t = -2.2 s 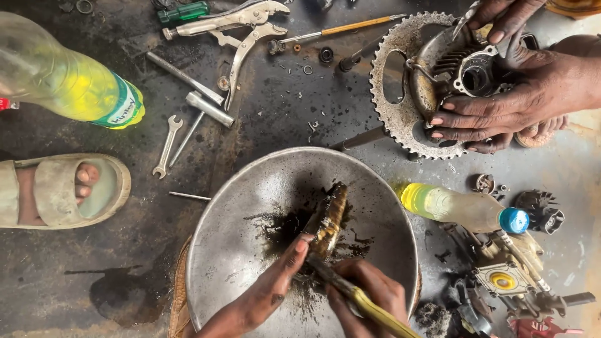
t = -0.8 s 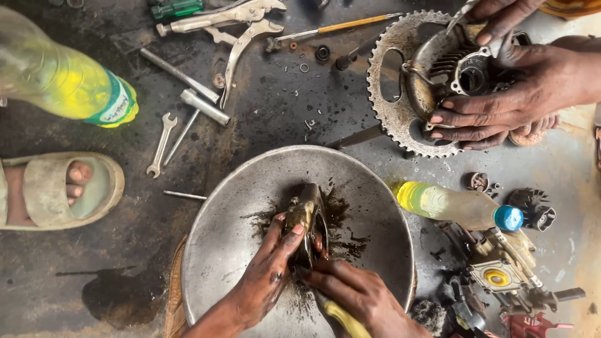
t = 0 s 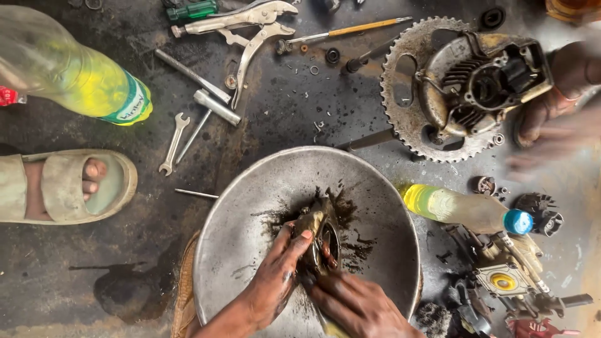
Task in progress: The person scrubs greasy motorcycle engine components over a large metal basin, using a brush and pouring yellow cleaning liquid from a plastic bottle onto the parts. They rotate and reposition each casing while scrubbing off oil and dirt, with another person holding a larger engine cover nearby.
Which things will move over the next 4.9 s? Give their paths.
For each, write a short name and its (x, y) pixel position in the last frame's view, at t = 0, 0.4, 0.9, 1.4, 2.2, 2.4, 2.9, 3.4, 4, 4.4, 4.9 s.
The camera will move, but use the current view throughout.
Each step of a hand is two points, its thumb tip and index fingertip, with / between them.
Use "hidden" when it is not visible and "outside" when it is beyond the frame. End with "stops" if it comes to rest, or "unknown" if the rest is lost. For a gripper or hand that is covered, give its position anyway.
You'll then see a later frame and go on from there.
greasy metal engine cover with round opening: (318, 237) (318, 240) (318, 243) (316, 240) (324, 240) (321, 243) (322, 243) (321, 242) (323, 244) stops
yellow-handled scrub brush: (329, 320) (331, 322) (340, 331) (354, 294) (355, 312) (361, 306) (373, 292) (366, 294) (357, 305) (371, 297) (356, 300)
left hand: (302, 239)/(287, 230) (298, 239)/(285, 225) (294, 241)/(282, 230) (295, 255)/(296, 225) (298, 251)/(317, 255) (294, 259)/(299, 238) (305, 268)/(307, 231) (293, 254)/(310, 258) (305, 273)/(309, 241) (315, 269)/(316, 240) (299, 272)/(308, 238)
right hand: (319, 314)/(315, 288) (319, 311)/(314, 288) (333, 322)/(325, 296) (333, 272)/(325, 259) (349, 287)/(333, 266) (345, 276)/(334, 256) (335, 274)/(328, 257) (336, 283)/(328, 263) (339, 265)/(330, 256) (336, 268)/(334, 254) (325, 294)/(316, 280)

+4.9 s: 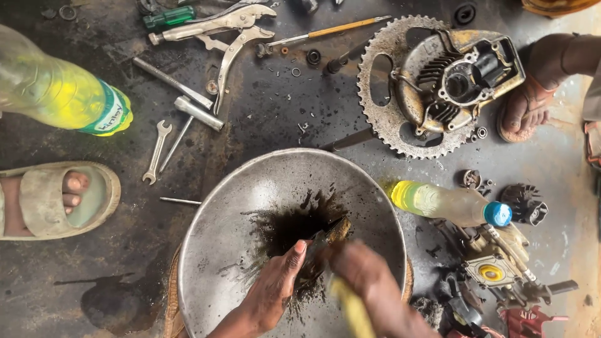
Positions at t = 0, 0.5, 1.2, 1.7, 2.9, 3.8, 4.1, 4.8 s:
greasy metal engine cover with round opening: (319, 248) (307, 245) (303, 250) (308, 253) (301, 250) (303, 255) stops
yellow-handled scrub brush: (348, 300) (362, 299) (350, 281) (358, 281) (353, 285) (366, 274) (371, 258) (372, 249)
left hand: (292, 275)/(299, 243) (288, 268)/(287, 239) (292, 266)/(296, 246) (300, 251)/(299, 269) (286, 265)/(283, 238) (287, 260)/(289, 265) (285, 267)/(284, 250) (281, 270)/(277, 247)
right hand: (318, 296)/(309, 283) (334, 263)/(325, 252) (343, 262)/(326, 236) (340, 263)/(325, 236) (337, 274)/(326, 243) (343, 248)/(337, 239) (335, 248)/(325, 235) (334, 259)/(334, 247)

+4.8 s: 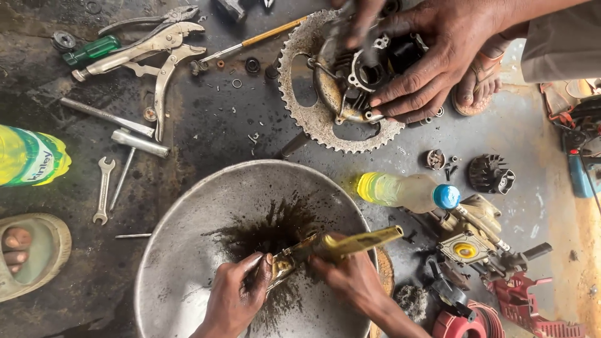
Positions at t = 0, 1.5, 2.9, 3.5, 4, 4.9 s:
greasy metal engine cover with round opening: (283, 264) (280, 264) (264, 254) (250, 273) (266, 261) (252, 269)
yellow-handled scrub brush: (350, 244) (330, 306) (334, 253) (336, 261) (296, 320) (331, 280)
left hand: (265, 281)/(259, 258) (268, 271)/(267, 264) (260, 284)/(265, 272) (239, 316)/(239, 261) (261, 290)/(267, 259) (257, 289)/(235, 264)
right hand: (313, 261)/(313, 248) (304, 289)/(296, 268) (315, 238)/(305, 223) (293, 268)/(287, 248) (285, 301)/(278, 269) (306, 258)/(289, 242)

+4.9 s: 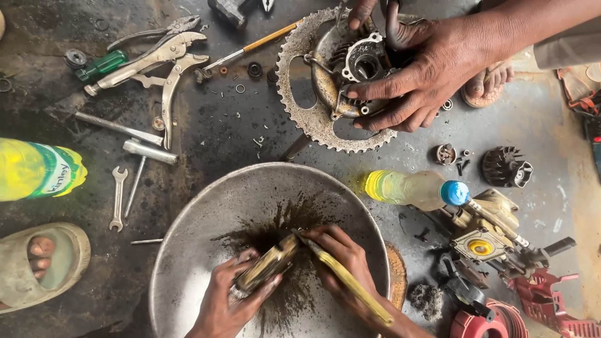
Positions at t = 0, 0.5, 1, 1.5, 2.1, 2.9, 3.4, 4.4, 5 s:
greasy metal engine cover with round opening: (265, 268) (263, 276) (278, 275) (272, 282) (275, 281) (279, 281) (276, 284) (254, 266) (254, 282)
yellow-handled scrub brush: (346, 278) (324, 297) (318, 330) (317, 324) (342, 291) (354, 286) (335, 298) (340, 281) (332, 290)
left hand: (270, 289)/(247, 263) (255, 309)/(256, 270) (259, 319)/(270, 282) (262, 320)/(268, 296) (263, 312)/(263, 297) (266, 307)/(263, 297) (266, 308)/(268, 290) (255, 298)/(227, 274) (237, 316)/(228, 276)
right hand: (319, 256)/(301, 240) (296, 279)/(286, 258) (301, 307)/(289, 273) (307, 288)/(291, 264) (312, 274)/(304, 249) (325, 270)/(310, 247) (319, 272)/(295, 246) (336, 259)/(322, 227) (295, 269)/(282, 249)

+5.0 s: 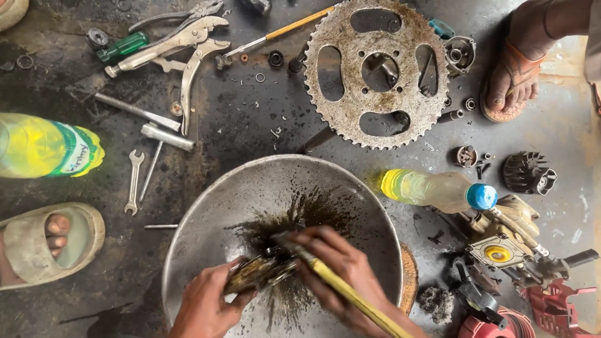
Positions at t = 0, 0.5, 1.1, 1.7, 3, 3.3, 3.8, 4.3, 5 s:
greasy metal engine cover with round opening: (261, 272) (266, 266) (268, 265) (267, 270) (268, 273) (275, 278) (271, 273) (279, 263) (279, 264)
yellow-handled scrub brush: (342, 286) (335, 285) (313, 316) (332, 288) (335, 280) (347, 290) (343, 276) (342, 298) (367, 282)
left hand: (243, 305)/(236, 265) (241, 298)/(242, 260) (250, 300)/(251, 255) (250, 295)/(261, 264) (244, 301)/(255, 257) (244, 303)/(264, 259) (244, 304)/(257, 254) stops
right hand: (305, 263)/(294, 243) (306, 264)/(293, 233) (295, 282)/(281, 255) (301, 273)/(290, 241) (305, 262)/(293, 241) (306, 278)/(296, 262) (307, 272)/(296, 258) (322, 268)/(309, 258) (349, 263)/(335, 237)

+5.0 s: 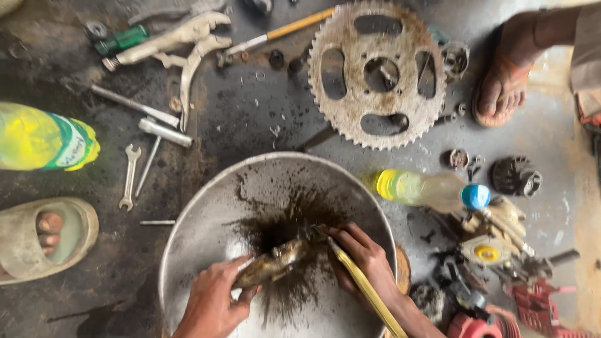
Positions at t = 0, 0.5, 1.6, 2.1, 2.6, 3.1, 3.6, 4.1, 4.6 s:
greasy metal engine cover with round opening: (272, 263) (269, 257) (282, 246) (281, 244) (276, 250) (286, 253) (284, 251) (271, 259) (272, 249)
yellow-handled scrub brush: (360, 281) (314, 307) (326, 304) (324, 307) (335, 310) (333, 305) (325, 303) (335, 315) (356, 282)
left hand: (245, 296)/(250, 250) (252, 293)/(248, 257) (270, 294)/(267, 272) (270, 280)/(264, 242) (268, 281)/(240, 235) (275, 301)/(265, 248) (272, 295)/(271, 245) (263, 272)/(242, 240) (260, 277)/(254, 248)
right hand: (342, 263)/(328, 237) (304, 280)/(297, 257) (308, 284)/(289, 261) (309, 304)/(293, 279) (326, 285)/(321, 254) (316, 287)/(308, 270) (317, 281)/(308, 257) (321, 303)/(307, 273) (350, 253)/(339, 233)

